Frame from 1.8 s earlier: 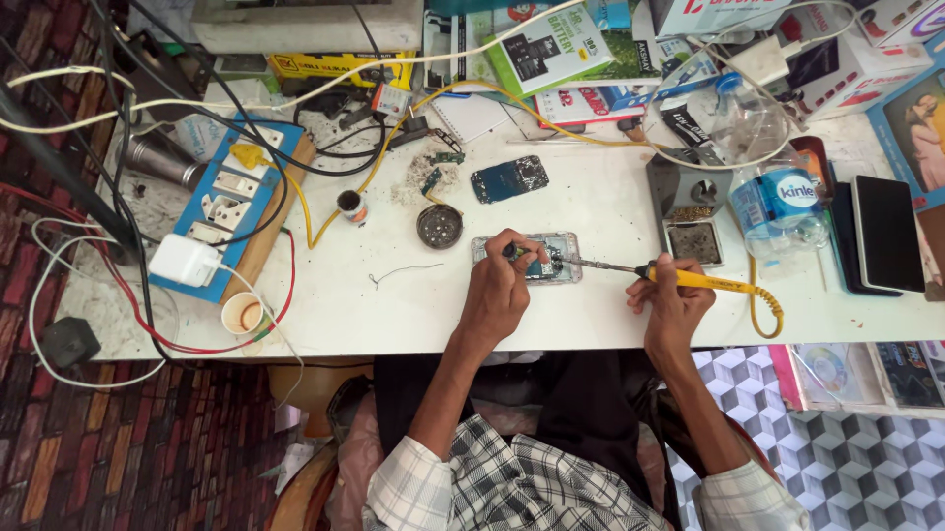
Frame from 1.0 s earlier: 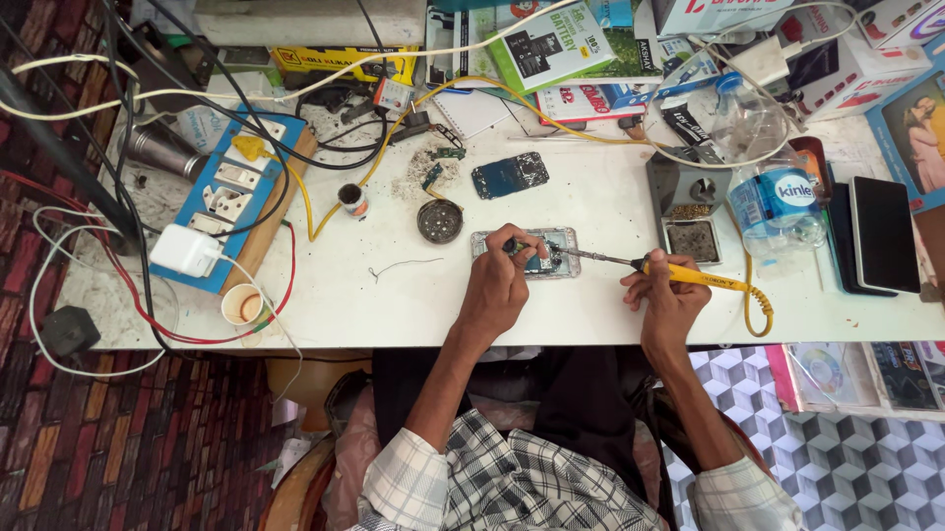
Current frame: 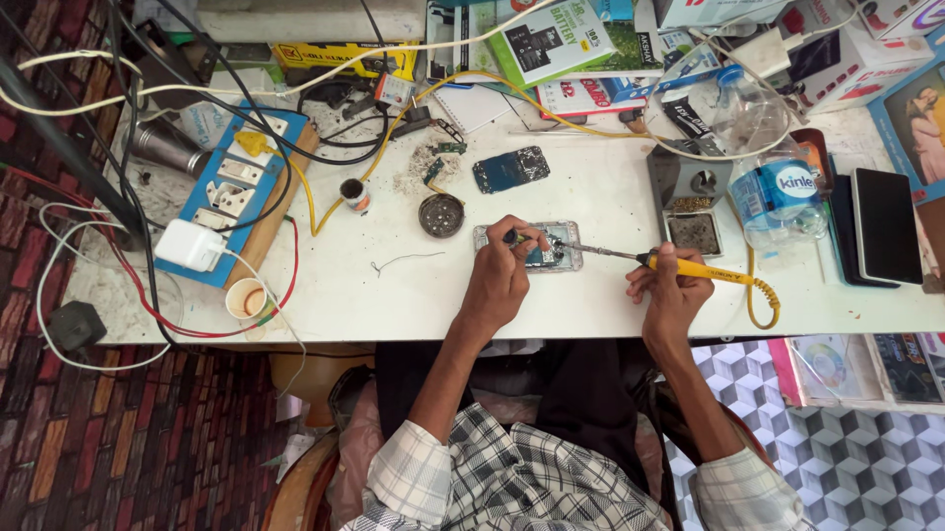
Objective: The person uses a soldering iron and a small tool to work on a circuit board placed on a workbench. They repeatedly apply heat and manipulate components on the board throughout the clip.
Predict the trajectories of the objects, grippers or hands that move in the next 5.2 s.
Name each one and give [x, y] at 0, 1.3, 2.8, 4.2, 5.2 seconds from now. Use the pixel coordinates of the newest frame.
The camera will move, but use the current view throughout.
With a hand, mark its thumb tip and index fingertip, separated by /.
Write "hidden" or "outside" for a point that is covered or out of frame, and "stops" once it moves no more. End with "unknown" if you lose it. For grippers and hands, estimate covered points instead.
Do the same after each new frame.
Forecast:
small black and green screwdriver: [520, 239] [520, 234] [537, 221] [520, 237] [503, 229]
left hand: [526, 240]/[521, 225] [523, 239]/[521, 222] [539, 218]/[540, 199] [527, 240]/[529, 205] [513, 228]/[509, 201]

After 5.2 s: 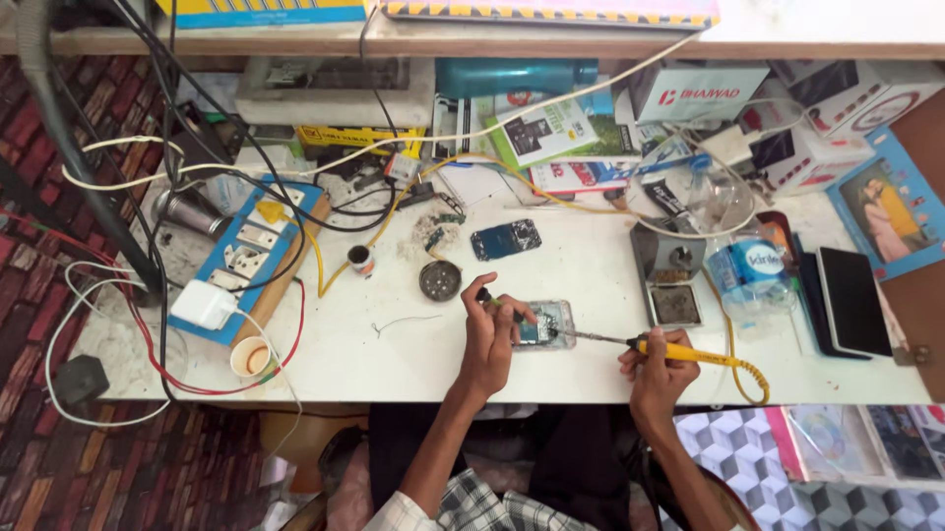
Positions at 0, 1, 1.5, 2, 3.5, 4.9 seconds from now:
left hand: [504, 302]/[501, 276] [505, 303]/[498, 279] [506, 305]/[500, 280] [515, 312]/[506, 294] stops

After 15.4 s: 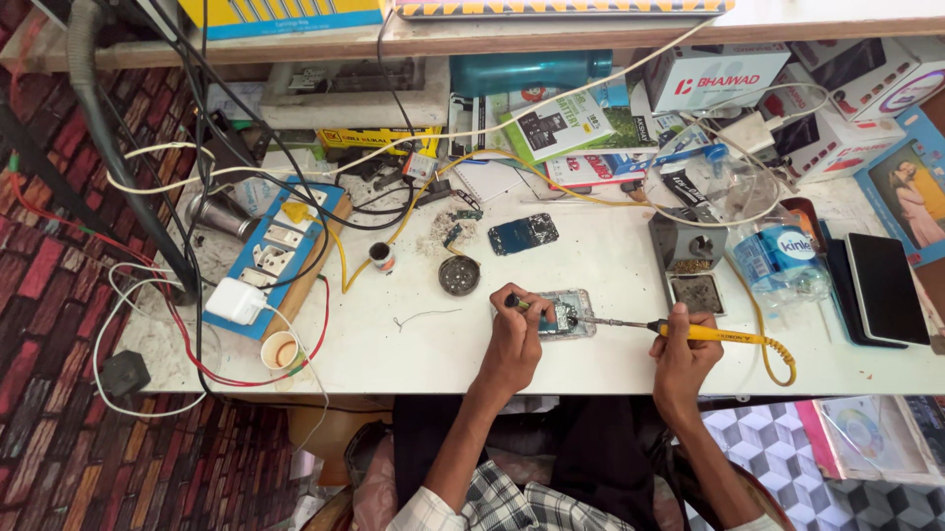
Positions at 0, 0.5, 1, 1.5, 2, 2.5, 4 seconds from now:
left hand: [536, 304]/[523, 300] [539, 303]/[524, 272] [531, 310]/[523, 284] [532, 309]/[526, 287] [536, 314]/[527, 294] [532, 304]/[526, 287] [536, 295]/[531, 270]

